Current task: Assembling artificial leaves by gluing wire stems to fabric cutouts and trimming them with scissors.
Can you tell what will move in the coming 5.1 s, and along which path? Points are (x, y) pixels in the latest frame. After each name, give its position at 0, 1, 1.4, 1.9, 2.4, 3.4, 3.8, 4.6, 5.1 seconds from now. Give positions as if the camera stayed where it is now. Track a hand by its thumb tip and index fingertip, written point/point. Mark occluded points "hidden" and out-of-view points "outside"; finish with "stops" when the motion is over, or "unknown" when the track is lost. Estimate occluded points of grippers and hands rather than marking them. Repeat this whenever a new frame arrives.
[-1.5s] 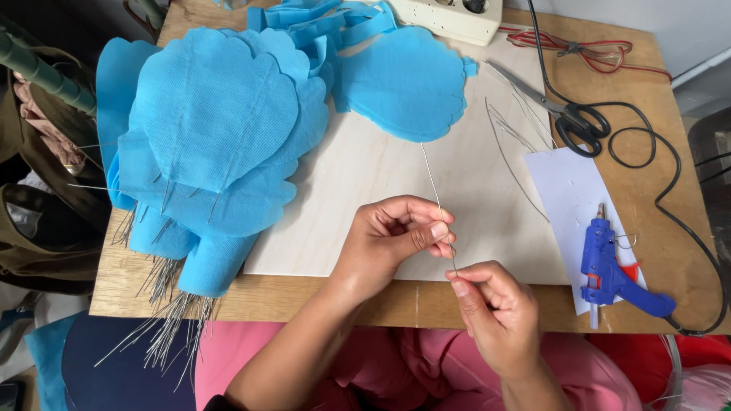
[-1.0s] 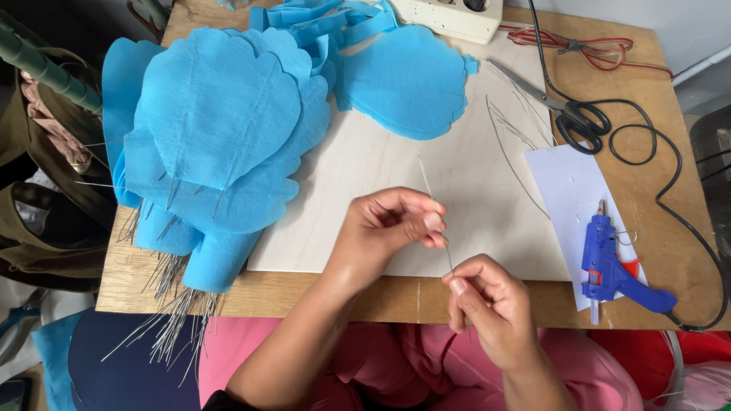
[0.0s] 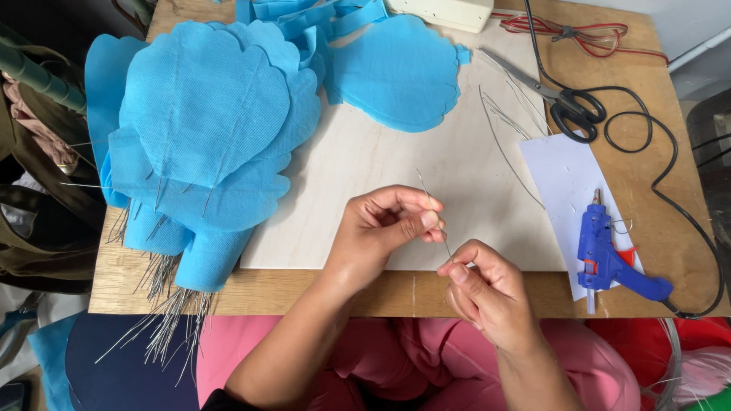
thin metal wire stem: (440, 225) (427, 224) (419, 232) (460, 268) (428, 264) (392, 284) (393, 272) stops
left hand: (430, 219)/(437, 207) (396, 193)/(403, 181) (403, 201)/(407, 189) (460, 270)/(472, 268) (467, 276)/(478, 270) (456, 289)/(473, 277) (459, 271)/(465, 260) (463, 284)/(477, 272) (460, 281)/(475, 274)
right hand: (458, 268)/(446, 273) (457, 270)/(443, 277) (433, 264)/(432, 268) (491, 258)/(489, 244) (486, 269)/(494, 257) (491, 281)/(488, 279) (508, 265)/(503, 249) (483, 273)/(494, 263) (487, 279)/(494, 268)

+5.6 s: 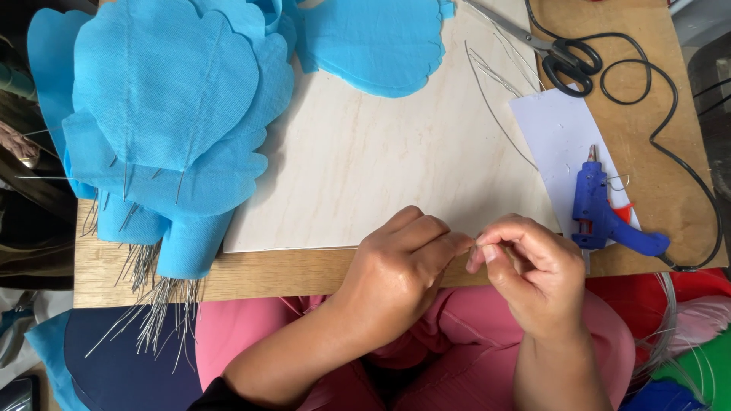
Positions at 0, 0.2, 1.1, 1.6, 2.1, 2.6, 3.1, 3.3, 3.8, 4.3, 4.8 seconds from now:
thin metal wire stem: (377, 245) (377, 245) (377, 245) (380, 244) (387, 243) (439, 262) (439, 230) (444, 226) stops
left hand: (453, 262)/(468, 246) (451, 263)/(471, 247) (456, 250)/(470, 236) (453, 254)/(470, 244) (451, 250)/(465, 238) (464, 280)/(467, 264) (417, 217)/(426, 199) (420, 218)/(428, 201) (423, 209)/(425, 196) (428, 213)/(438, 194) (430, 217)/(441, 200)
right hand: (484, 253)/(480, 242) (488, 253)/(485, 244) (487, 244)/(486, 236) (484, 251)/(482, 246) (509, 239)/(491, 211) (461, 277)/(437, 232) (457, 264)/(461, 252) (461, 261)/(460, 248) (454, 243)/(467, 231) (444, 248)/(426, 238) (446, 249)/(426, 242)

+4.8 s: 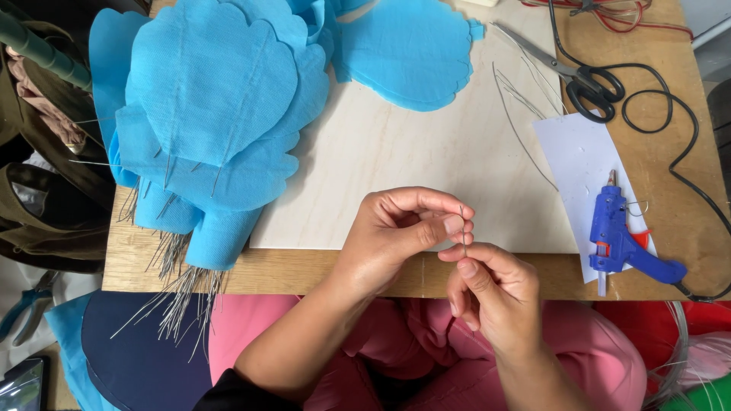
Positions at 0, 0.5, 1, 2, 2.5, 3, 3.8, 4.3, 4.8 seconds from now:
thin metal wire stem: (464, 234) (460, 233) (459, 232) (463, 222) (448, 213) (418, 195) (447, 203) (448, 208) (413, 186)
left hand: (453, 229)/(464, 213) (450, 225)/(458, 210) (447, 224)/(456, 209) (450, 208)/(461, 198) (438, 196)/(445, 187) (412, 173)/(418, 163) (470, 213)/(472, 206) (476, 217)/(479, 213) (426, 184)/(430, 174)
right hand: (466, 261)/(446, 254) (460, 259)/(449, 243) (456, 260)/(455, 242) (463, 251)/(459, 234) (456, 251)/(444, 236) (465, 238)/(447, 237) (483, 228)/(468, 228) (491, 231)/(480, 240) (487, 236)/(471, 238)

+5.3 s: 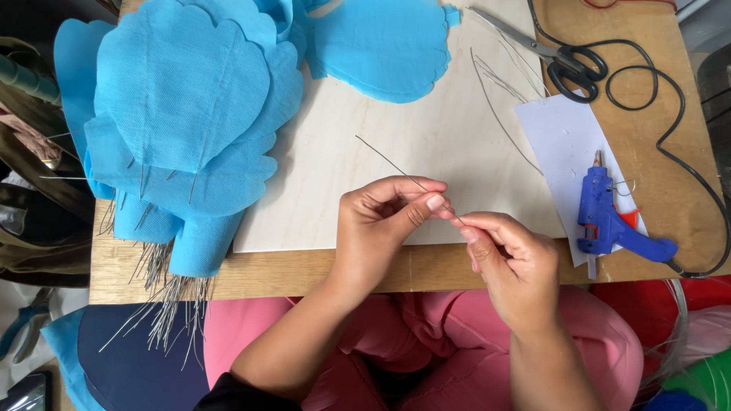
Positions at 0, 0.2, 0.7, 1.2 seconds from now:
left hand: (444, 198)/(443, 186) (440, 196)/(441, 184) (428, 187)/(433, 180) (432, 187)/(433, 174)

